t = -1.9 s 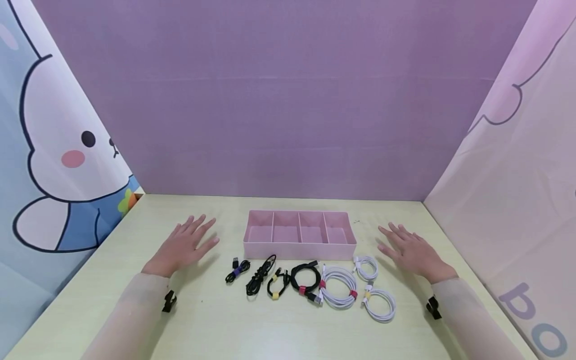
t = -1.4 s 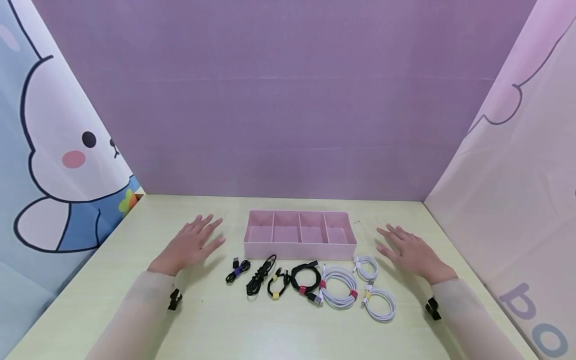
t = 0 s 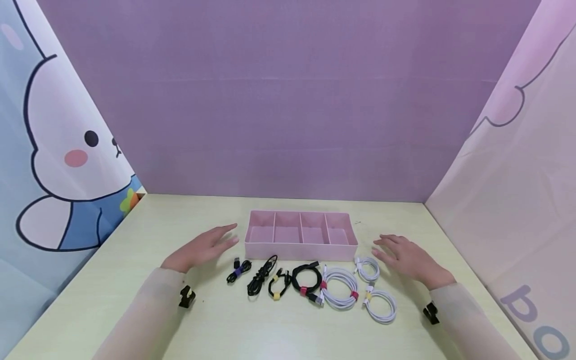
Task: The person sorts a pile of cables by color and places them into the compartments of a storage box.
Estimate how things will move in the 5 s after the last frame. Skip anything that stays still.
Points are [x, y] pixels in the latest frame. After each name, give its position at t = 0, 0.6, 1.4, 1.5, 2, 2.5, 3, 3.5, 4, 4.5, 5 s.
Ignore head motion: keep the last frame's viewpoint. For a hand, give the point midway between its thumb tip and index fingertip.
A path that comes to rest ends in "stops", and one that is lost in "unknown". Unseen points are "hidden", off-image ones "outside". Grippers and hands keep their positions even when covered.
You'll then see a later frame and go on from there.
small white coiled cable with white tie: [367, 269] [367, 269] [367, 269] [367, 269] [367, 269] [367, 269] [367, 269] [367, 268] [368, 265] [368, 260] [368, 255]
left hand: [233, 232] [240, 232] [244, 231] stops
right hand: [373, 248] [371, 253] [369, 258] [368, 259] [367, 259] [368, 260] [368, 261] [367, 259] [369, 254] [369, 251] [369, 246]

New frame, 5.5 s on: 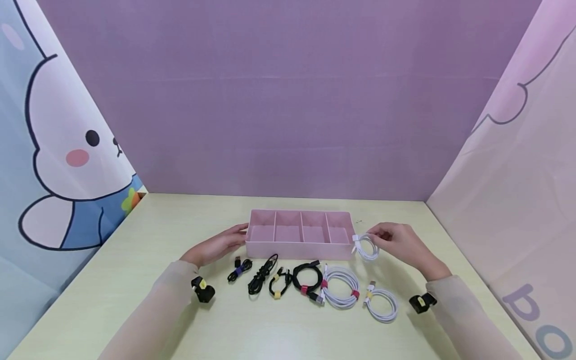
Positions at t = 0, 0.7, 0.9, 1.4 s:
small white coiled cable with white tie: [366, 247] [361, 238] [360, 236] [356, 231]
right hand: [367, 239] [362, 230] [361, 227] [357, 223]

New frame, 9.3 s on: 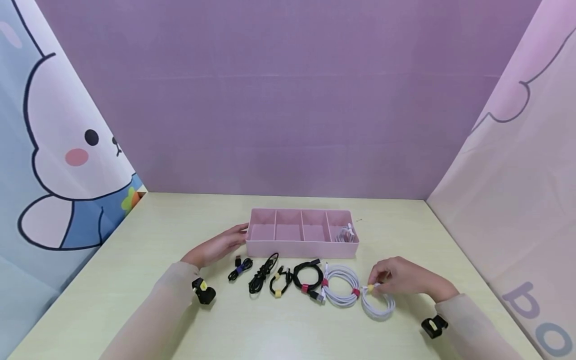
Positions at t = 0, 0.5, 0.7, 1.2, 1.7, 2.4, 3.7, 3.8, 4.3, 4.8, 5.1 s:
white coiled cable with yellow tie: [378, 302] [375, 286] [373, 281] [370, 271] [364, 262] [361, 253] [355, 237] [355, 236] [352, 231] [349, 227] [348, 226]
right hand: [373, 291] [372, 278] [370, 274] [367, 264] [364, 256] [363, 248] [358, 232] [358, 231] [356, 225] [353, 222] [353, 221]

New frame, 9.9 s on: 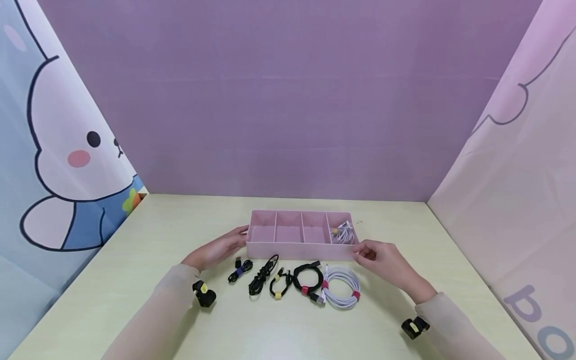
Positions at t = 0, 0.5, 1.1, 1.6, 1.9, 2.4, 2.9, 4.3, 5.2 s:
right hand: [353, 257] [354, 267] [353, 280] [354, 285] [354, 285] [353, 287] [352, 280] [347, 278] [350, 272]

